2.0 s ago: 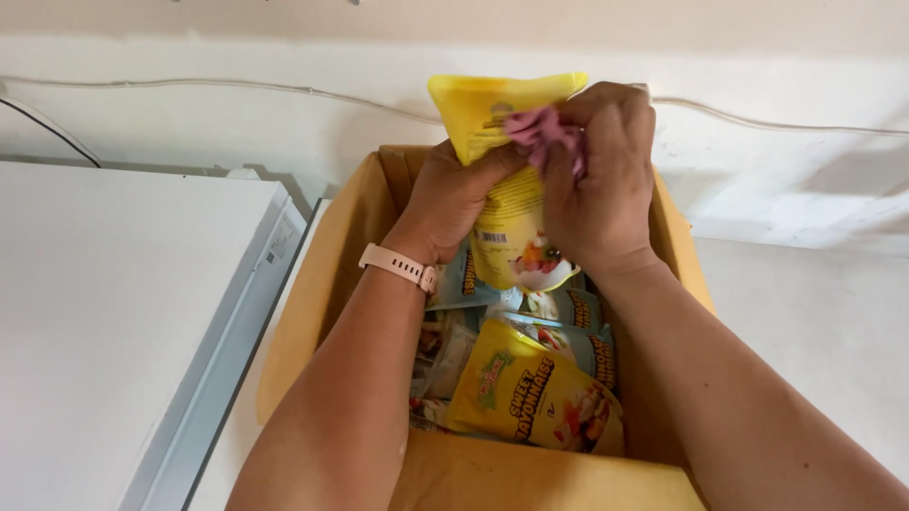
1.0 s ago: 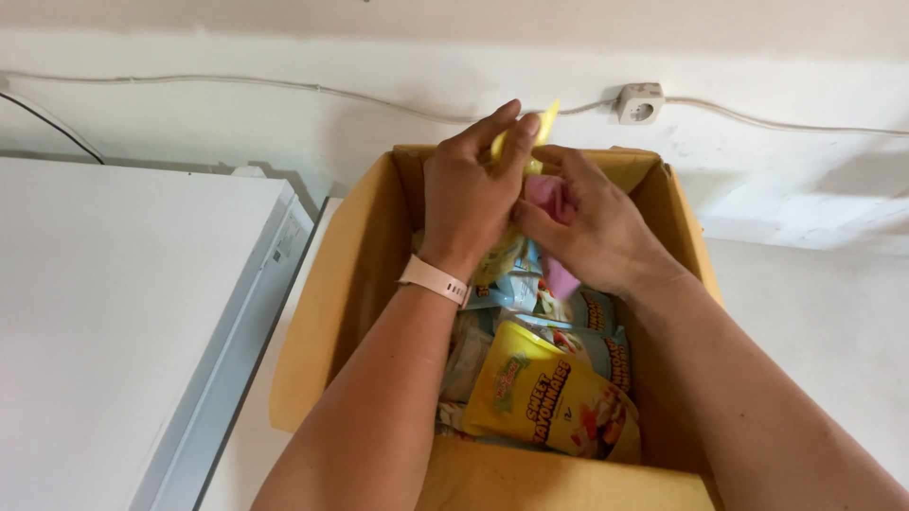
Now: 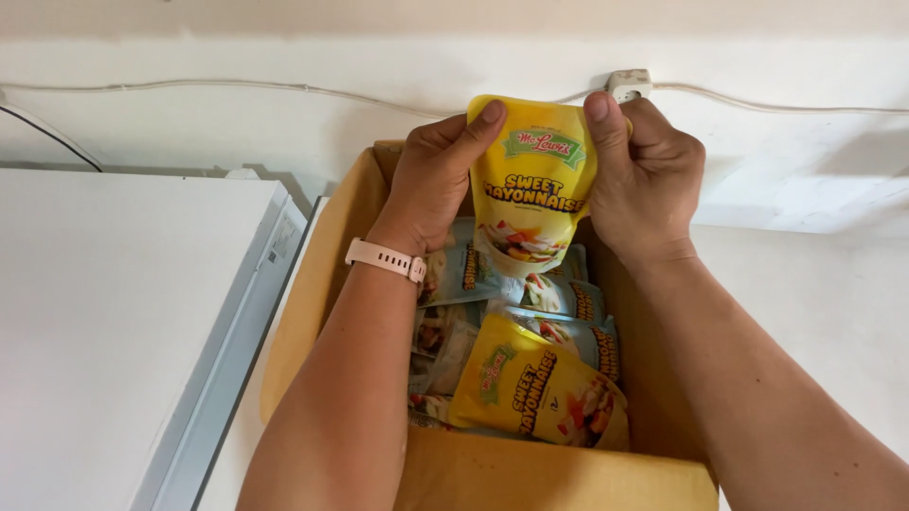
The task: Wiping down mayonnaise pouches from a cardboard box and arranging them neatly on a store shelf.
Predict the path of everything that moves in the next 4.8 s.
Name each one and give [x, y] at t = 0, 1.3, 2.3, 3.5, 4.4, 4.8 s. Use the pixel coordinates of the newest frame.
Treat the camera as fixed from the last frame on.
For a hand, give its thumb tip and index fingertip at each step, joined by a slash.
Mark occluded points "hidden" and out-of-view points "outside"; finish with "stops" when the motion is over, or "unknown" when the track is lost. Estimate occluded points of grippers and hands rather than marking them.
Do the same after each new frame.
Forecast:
pink cloth: hidden [653, 271] outside hidden [759, 124] [557, 348]
yellow sweet mayonnaise pouch: [531, 187] [606, 144] outside outside outside outside
left hand: [492, 113]/[516, 125] [621, 249]/[615, 200] outside outside [568, 219]/[558, 216] [514, 274]/[499, 252]
right hand: [595, 101]/[591, 164] [597, 209]/[581, 190] outside outside [751, 124]/[760, 79] [510, 364]/[519, 318]

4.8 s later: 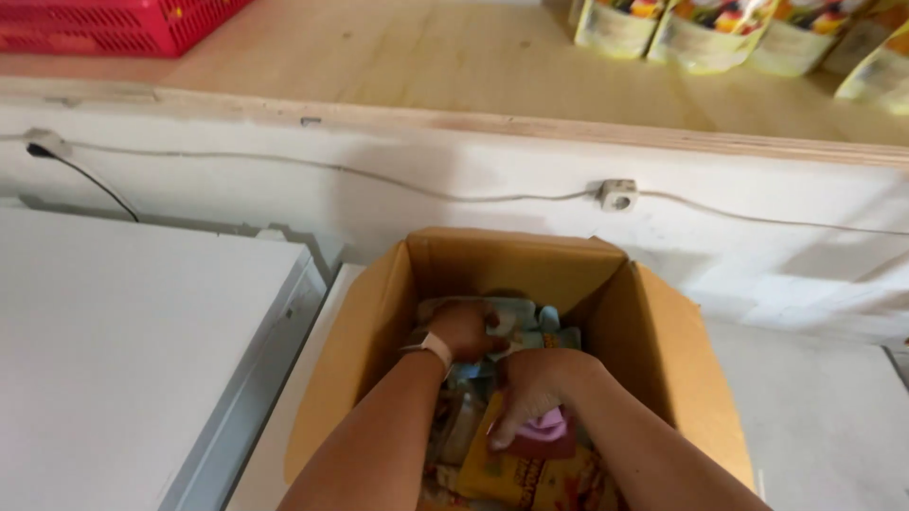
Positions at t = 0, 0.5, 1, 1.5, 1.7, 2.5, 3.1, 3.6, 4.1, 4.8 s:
pink cloth: [543, 424] [565, 298] [545, 263] [677, 241] [650, 245] [546, 261] [583, 263] [615, 241] [605, 240] [595, 241]
yellow sweet mayonnaise pouch: [528, 468] [501, 305] [484, 300] [505, 304] [508, 299] [449, 256] [489, 249] [518, 296] [524, 281] [495, 307]
left hand: [506, 349]/[493, 326] [531, 253]/[541, 291] [546, 278]/[547, 260] [572, 287]/[581, 264] [544, 234]/[573, 245] [422, 207]/[452, 206] [531, 249]/[513, 217] [560, 263]/[568, 264] [552, 249]/[574, 257] [521, 229]/[541, 241]
right hand: [500, 438]/[510, 392] [559, 259]/[554, 266] [550, 247]/[543, 219] [673, 215]/[652, 211] [647, 226]/[601, 215] [553, 238]/[520, 264] [562, 242]/[565, 287] [591, 232]/[606, 222] [587, 234]/[586, 224] [632, 215]/[613, 219]

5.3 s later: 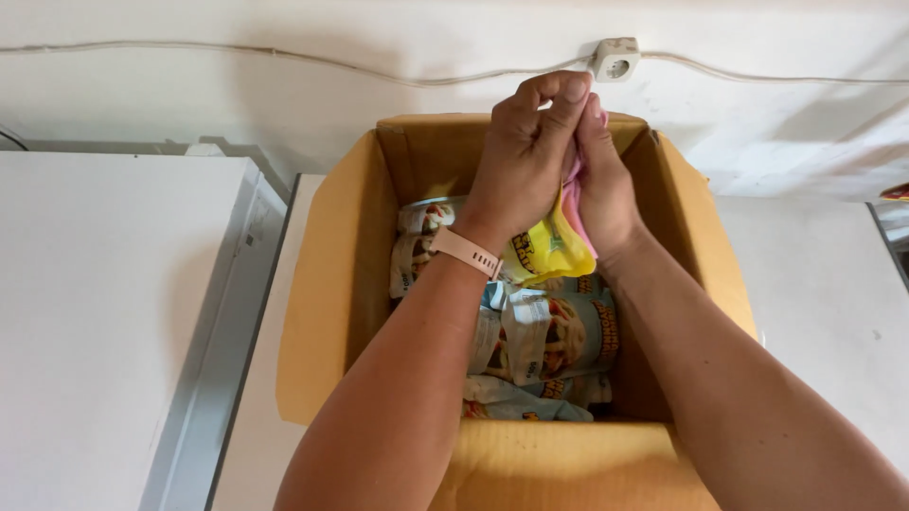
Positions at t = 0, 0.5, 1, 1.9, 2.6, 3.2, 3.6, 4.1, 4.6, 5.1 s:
pink cloth: [574, 192] [619, 167] [664, 142] [576, 100] [593, 86] [553, 128] [622, 123] [515, 113] [584, 155] [594, 169]
yellow sweet mayonnaise pouch: [548, 234] [619, 171] [613, 156] [498, 122] [558, 145] [489, 102] [531, 103] [484, 122] [549, 155] [572, 171]
left hand: [576, 76]/[571, 125] [635, 197]/[604, 132] [606, 201]/[607, 147] [439, 44]/[481, 41] [555, 96]/[550, 102] [444, 53]/[489, 75] [490, 43]/[567, 53] [445, 95]/[497, 113] [518, 77]/[536, 89] [588, 189]/[582, 171]
right hand: [596, 99]/[546, 107] [678, 97]/[619, 129] [717, 82]/[688, 60] [583, 96]/[548, 105] [597, 77]/[629, 47] [535, 123]/[550, 93] [604, 128]/[608, 95] [516, 149]/[516, 76] [551, 121]/[567, 98] [631, 84]/[591, 104]

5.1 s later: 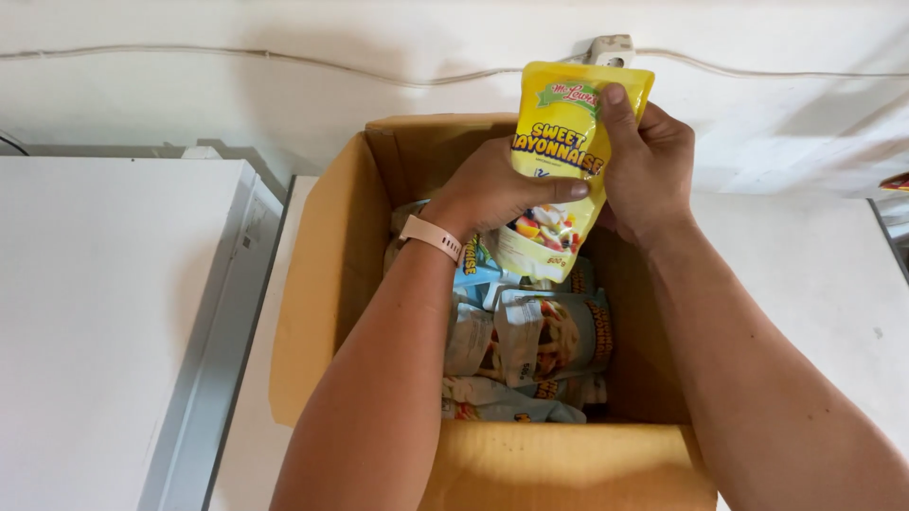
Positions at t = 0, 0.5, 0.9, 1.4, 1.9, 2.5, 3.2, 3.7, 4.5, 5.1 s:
pink cloth: [587, 169] [597, 182] [604, 192] [625, 156] [656, 150] [579, 208] [581, 236] [656, 278] outside outside
yellow sweet mayonnaise pouch: [565, 170] [572, 157] [554, 137] [569, 173] [593, 157] [530, 62] [555, 83] [574, 135] outside outside
left hand: [581, 188]/[576, 170] [580, 196]/[592, 180] [566, 179]/[561, 157] [563, 225]/[572, 210] [567, 240]/[569, 214] [552, 143]/[537, 105] [559, 153]/[547, 114] [619, 172]/[604, 141] outside outside
right hand: [623, 83]/[585, 103] [665, 61]/[608, 90] [642, 70]/[594, 96] [637, 81]/[611, 99] [752, 70]/[674, 120] [575, 160]/[545, 135] [545, 184]/[537, 177] [591, 196]/[586, 177] outside outside

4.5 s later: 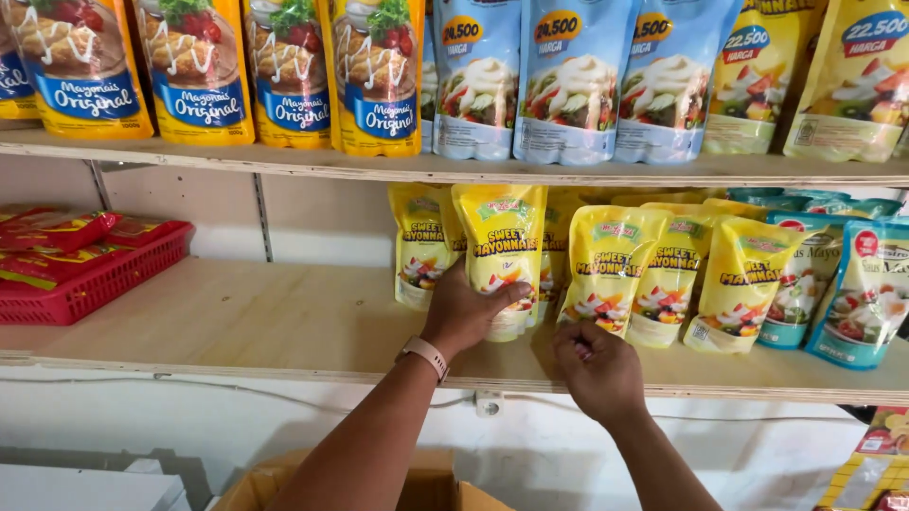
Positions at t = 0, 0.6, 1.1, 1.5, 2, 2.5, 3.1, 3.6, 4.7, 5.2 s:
pink cloth: [582, 349] [570, 352] [567, 352] [570, 351] [601, 354] [575, 366] [543, 381] outside [359, 458] hidden
yellow sweet mayonnaise pouch: [501, 258] [534, 262] [536, 269] stops
left hand: [524, 289]/[507, 268] [557, 309]/[537, 280] [529, 338]/[513, 302] [538, 348]/[522, 307] [526, 379]/[478, 319] [523, 380]/[481, 327] [486, 384]/[482, 380] outside [348, 437]/[334, 459] unknown
right hand: [560, 342]/[561, 344] [553, 348]/[551, 348] [551, 349]/[547, 350] [553, 348]/[548, 350] [575, 347]/[586, 348] [571, 325]/[639, 319] [564, 367]/[578, 347] outside [349, 446]/[351, 429] [362, 493]/[367, 484]

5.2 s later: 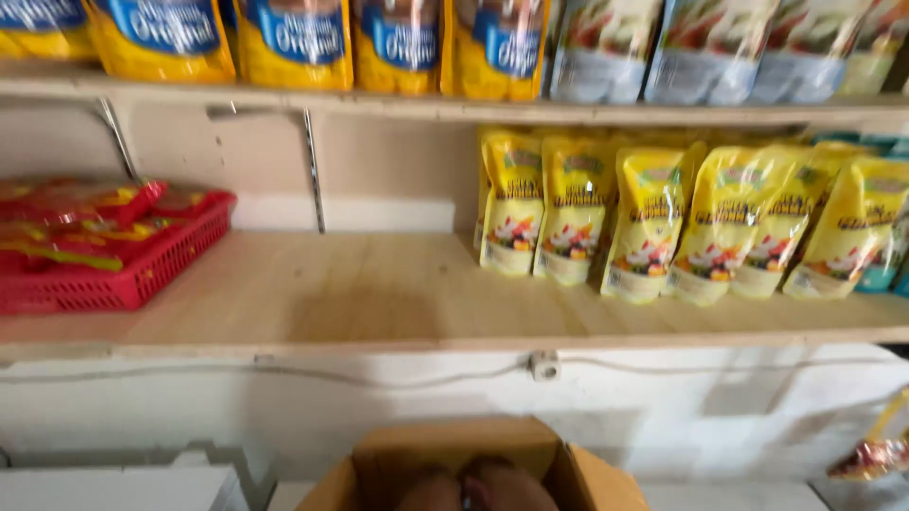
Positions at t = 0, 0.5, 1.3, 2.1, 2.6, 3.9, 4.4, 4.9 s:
pink cloth: hidden hidden [535, 400] [495, 406] [511, 402] [493, 397] [450, 432] [467, 420]
light blue original mayonnaise pouch: hidden hidden [478, 430] [483, 424] [501, 468] [483, 481] [466, 438] [464, 416]
right hand: [468, 458]/[468, 449] [461, 481]/[452, 471] [517, 405]/[518, 376] [504, 414]/[483, 379] [509, 392]/[499, 370] [498, 402]/[488, 364] [454, 453]/[438, 411] [469, 433]/[484, 384]

